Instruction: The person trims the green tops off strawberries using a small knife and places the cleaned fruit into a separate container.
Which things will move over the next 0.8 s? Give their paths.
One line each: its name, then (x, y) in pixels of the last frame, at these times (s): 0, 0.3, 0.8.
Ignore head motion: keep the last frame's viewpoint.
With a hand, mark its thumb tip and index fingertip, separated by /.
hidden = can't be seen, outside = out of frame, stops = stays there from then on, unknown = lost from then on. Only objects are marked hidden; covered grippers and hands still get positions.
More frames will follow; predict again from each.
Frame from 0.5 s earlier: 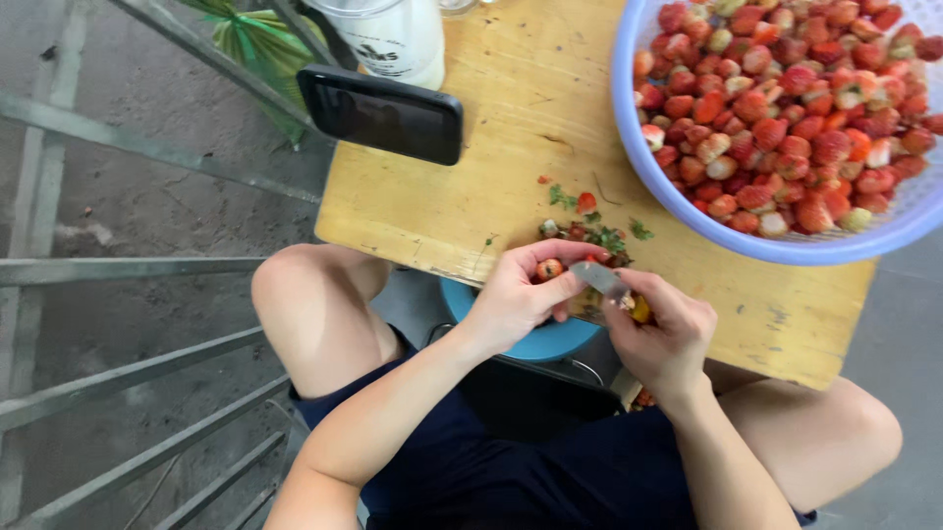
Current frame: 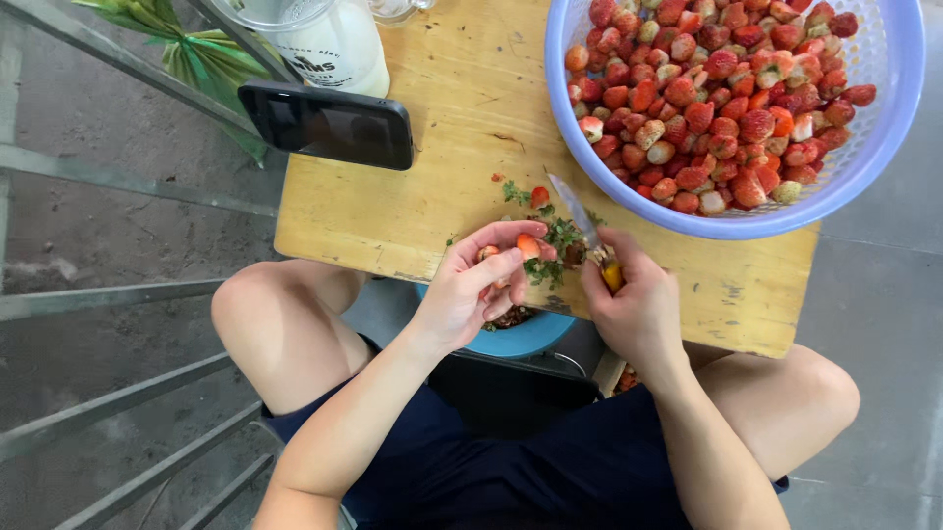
small knife with yellow handle: (592, 240) (571, 249) (561, 222)
small handful of red strawberries: (517, 249) (624, 176) hidden
left hand: (524, 252)/(544, 226) (672, 167)/(687, 129) (593, 394)/(609, 377)
right hand: (590, 264)/(594, 235) (579, 269)/(596, 249) (595, 275)/(590, 266)

